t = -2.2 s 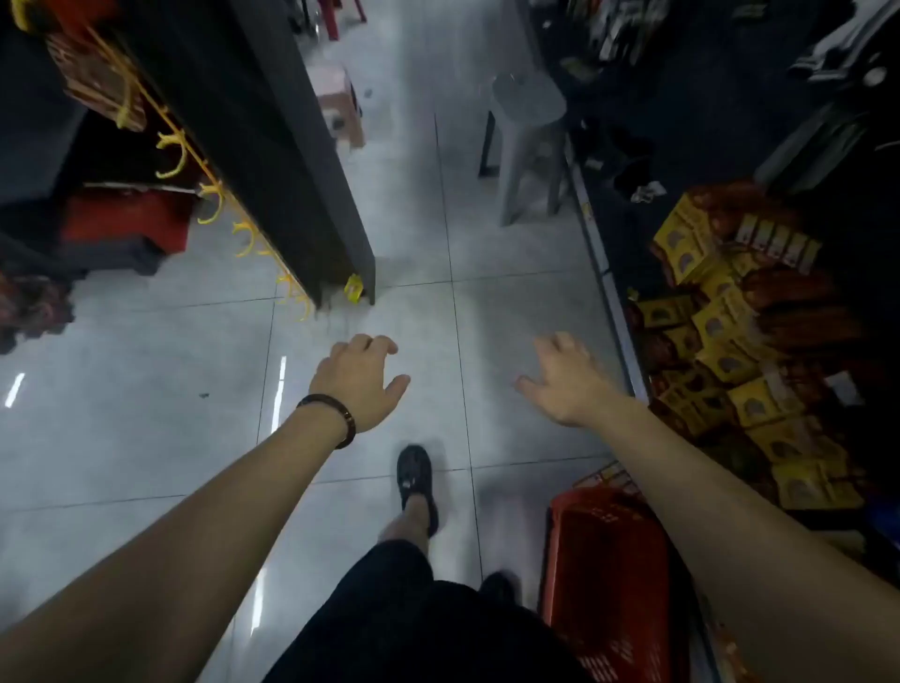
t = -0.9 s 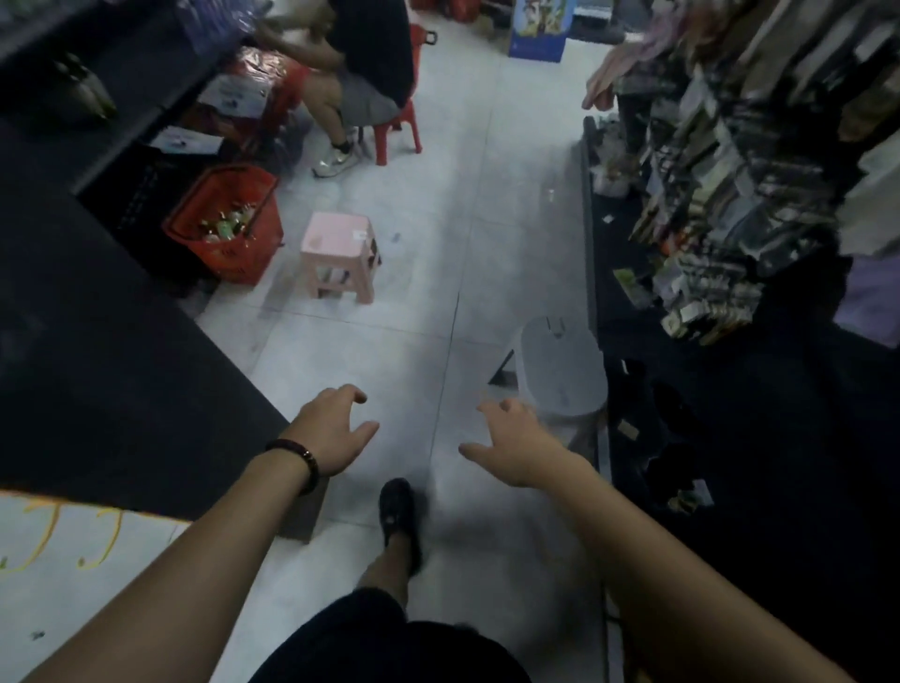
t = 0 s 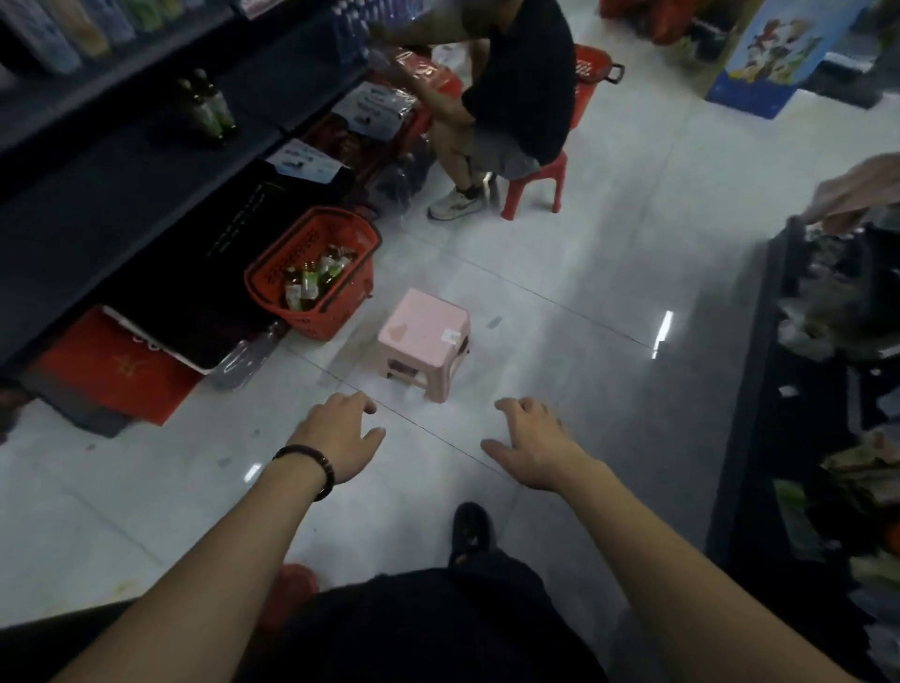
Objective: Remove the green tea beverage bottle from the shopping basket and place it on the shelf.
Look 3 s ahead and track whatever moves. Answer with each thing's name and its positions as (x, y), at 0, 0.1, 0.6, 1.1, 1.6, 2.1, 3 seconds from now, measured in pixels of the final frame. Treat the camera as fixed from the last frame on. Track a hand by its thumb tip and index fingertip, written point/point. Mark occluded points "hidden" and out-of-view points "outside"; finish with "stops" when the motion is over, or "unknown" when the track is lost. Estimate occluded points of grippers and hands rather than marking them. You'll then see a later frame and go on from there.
left hand: (381, 426)/(371, 408) (375, 389)/(368, 375) (361, 247)/(351, 240) (361, 192)/(347, 195) (303, 173)/(294, 177) (257, 186)/(253, 193) (302, 280)/(297, 281)
right hand: (485, 438)/(503, 400) (473, 394)/(489, 363) (427, 236)/(430, 214) (417, 156)/(409, 146) (349, 147)/(345, 140) (306, 160)/(304, 161) (316, 264)/(312, 260)

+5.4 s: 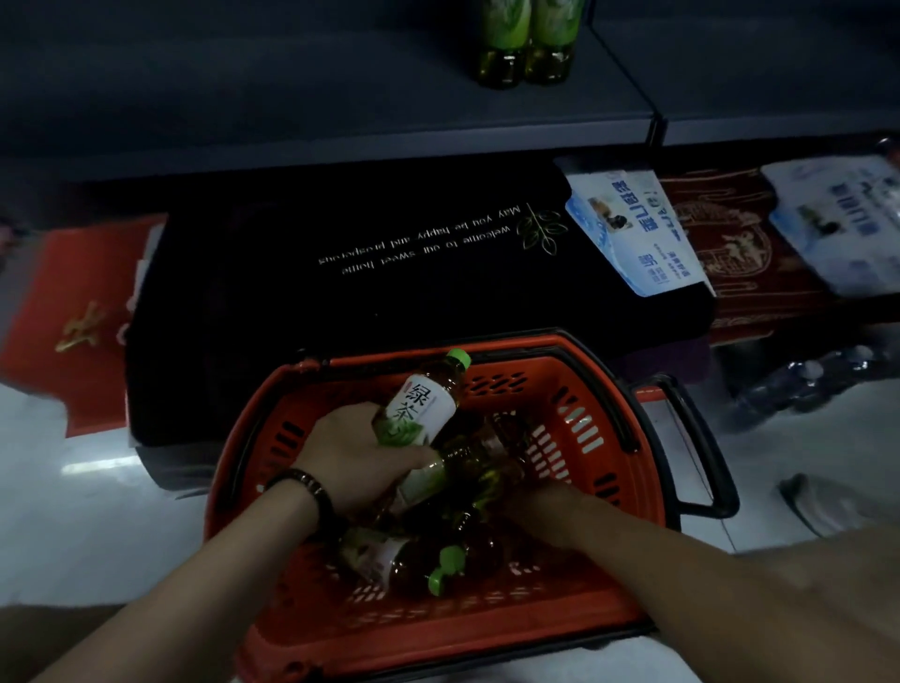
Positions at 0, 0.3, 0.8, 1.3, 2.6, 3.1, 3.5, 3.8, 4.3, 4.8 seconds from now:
green tea bottle: (419, 411) (361, 326) (365, 257) (387, 255) (377, 18) (380, 13) (391, 35) stops
green tea bottle: hidden (485, 413) (502, 271) (496, 262) (447, 16) (444, 14) (445, 33) stops
green tea bottle: hidden hidden hidden hidden hidden hidden hidden hidden (414, 498) (423, 475)
left hand: (432, 452)/(403, 443) (388, 365)/(359, 352) (408, 268)/(373, 251) (438, 258)/(397, 234) (404, 17)/outside (402, 53)/(371, 1) (398, 62)/(349, 6) (376, 191)/(380, 166) (381, 484)/(382, 462) (397, 490)/(379, 452)
right hand: (491, 524)/(491, 498) (483, 471)/(485, 410) (464, 289)/(505, 264) (478, 234)/(458, 251) (442, 7)/outside (438, 67)/(460, 19) (460, 88)/(473, 61) (482, 200)/(481, 196) (477, 475)/(476, 454) (454, 493)/(481, 429)

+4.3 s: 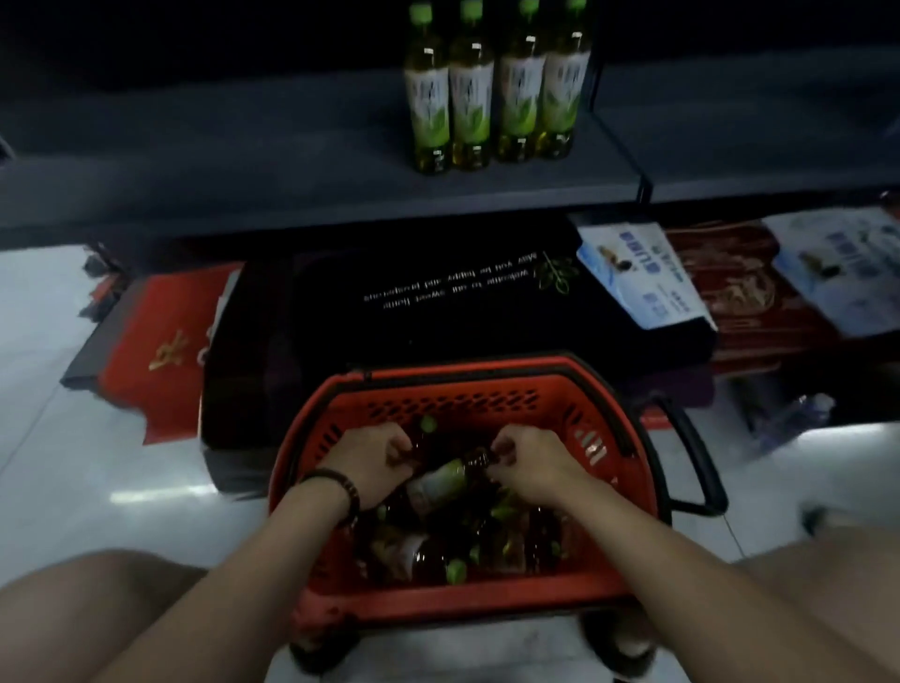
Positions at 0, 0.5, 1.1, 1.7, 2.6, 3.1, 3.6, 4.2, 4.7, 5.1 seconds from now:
green tea bottle: (439, 486) (447, 476) (443, 511) (421, 432) (398, 459) (411, 459) (431, 423) (409, 300) (411, 304) (412, 310)
green tea bottle: hidden hidden hidden hidden hidden hidden (525, 418) (505, 289) (503, 301) (516, 302)
left hand: (411, 471)/(413, 455) (424, 486)/(410, 455) (393, 526)/(372, 527) (439, 434)/(438, 438) (409, 447)/(405, 434) (425, 451)/(418, 438) (441, 409)/(431, 402) (411, 269)/(430, 277) (418, 270)/(442, 288) (407, 276)/(440, 292)
right hand: (492, 471)/(493, 454) (474, 494)/(499, 440) (465, 541)/(476, 508) (421, 503)/(446, 458) (477, 493)/(484, 507) (494, 473)/(486, 490) (495, 427)/(517, 429) (475, 285)/(491, 269) (488, 276)/(475, 286) (476, 299)/(488, 286)

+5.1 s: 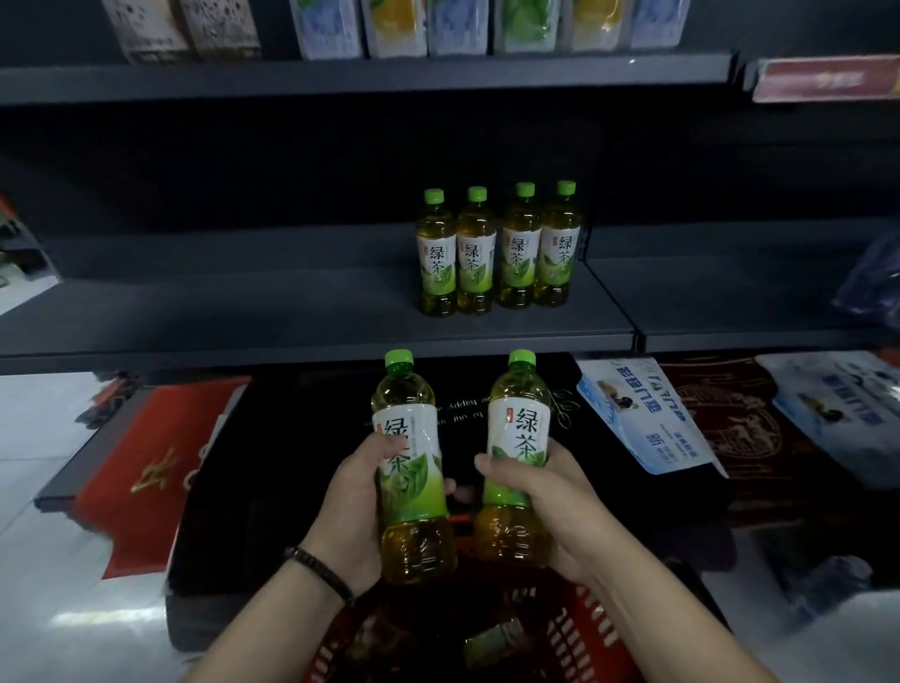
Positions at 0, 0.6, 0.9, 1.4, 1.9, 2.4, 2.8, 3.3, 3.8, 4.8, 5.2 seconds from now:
green tea bottle: (409, 465) (383, 388) (352, 311) (340, 264) (348, 261) (356, 254) stops
green tea bottle: (516, 453) (449, 371) (409, 307) (385, 263) (390, 257) stops
green tea bottle: hidden hidden hidden hidden hidden hidden outside outside outside (335, 592) (325, 570)
left hand: (407, 441)/(439, 452) (395, 383)/(397, 360) (366, 317)/(360, 293) (354, 281)/(344, 256) (369, 304)/(349, 271) (359, 314)/(327, 284) (400, 561)/(402, 546) outside outside (384, 602)/(370, 577) (372, 599)/(361, 575)
right hand: (475, 469)/(488, 450) (443, 383)/(451, 358) (403, 317)/(407, 293) (386, 276)/(388, 252) (366, 328)/(377, 292) (390, 357)/(392, 335) (464, 558)/(462, 572) outside outside outside outside

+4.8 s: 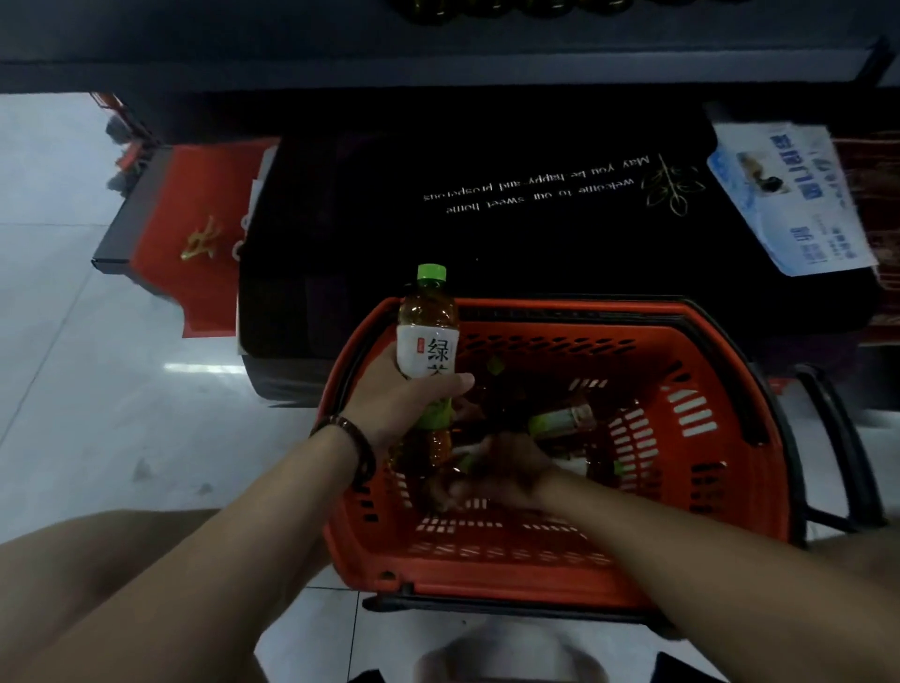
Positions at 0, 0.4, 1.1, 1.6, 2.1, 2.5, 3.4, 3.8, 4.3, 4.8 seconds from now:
green tea bottle: (426, 366) (412, 348) (400, 297) (490, 236) (553, 262) (544, 248) (476, 147) (329, 34) outside outside
green tea bottle: hidden hidden (487, 399) (652, 299) (666, 263) (653, 259) (578, 164) (424, 44) outside outside
left hand: (470, 380)/(451, 356) (457, 376)/(440, 353) (452, 312)/(432, 298) (569, 249)/(535, 227) (636, 281)/(593, 258) (636, 257)/(590, 238) (524, 162)/(504, 104) (355, 31)/outside outside outside
right hand: (466, 489)/(480, 466) (414, 481)/(417, 461) (460, 413)/(456, 402) (739, 295)/(647, 264) (753, 225)/(661, 215) (677, 227)/(674, 212) (601, 127)/(603, 83) outside outside (305, 19)/outside

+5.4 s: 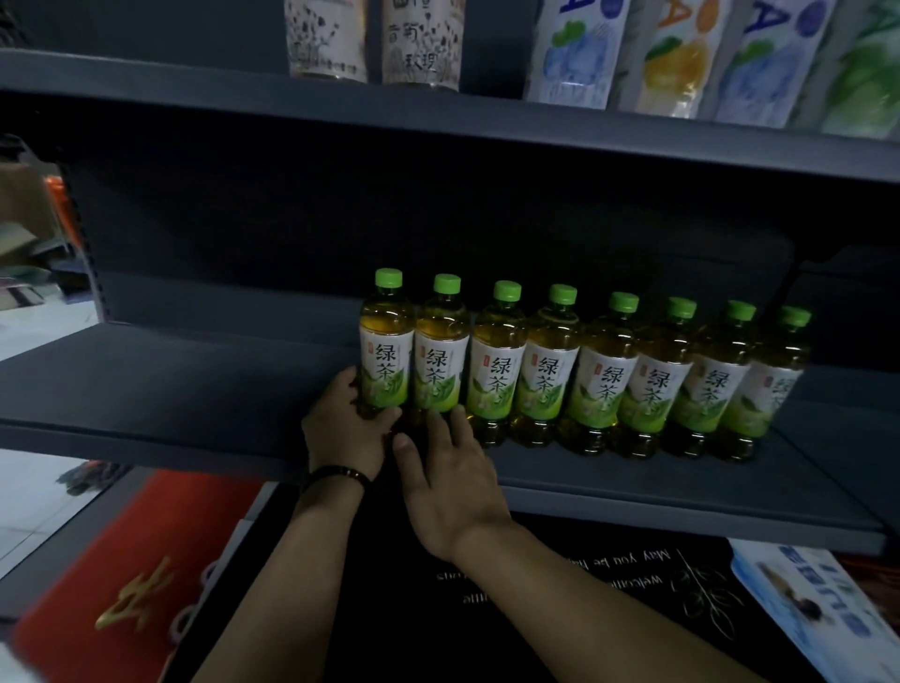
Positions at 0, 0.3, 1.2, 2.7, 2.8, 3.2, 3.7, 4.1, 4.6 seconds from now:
green tea bottle: (385, 352) (378, 372) stops
left hand: (398, 414)/(373, 372) (395, 442)/(404, 420) outside outside outside outside outside outside outside
right hand: (399, 432)/(419, 410) (472, 533)/(465, 479) outside outside outside unknown

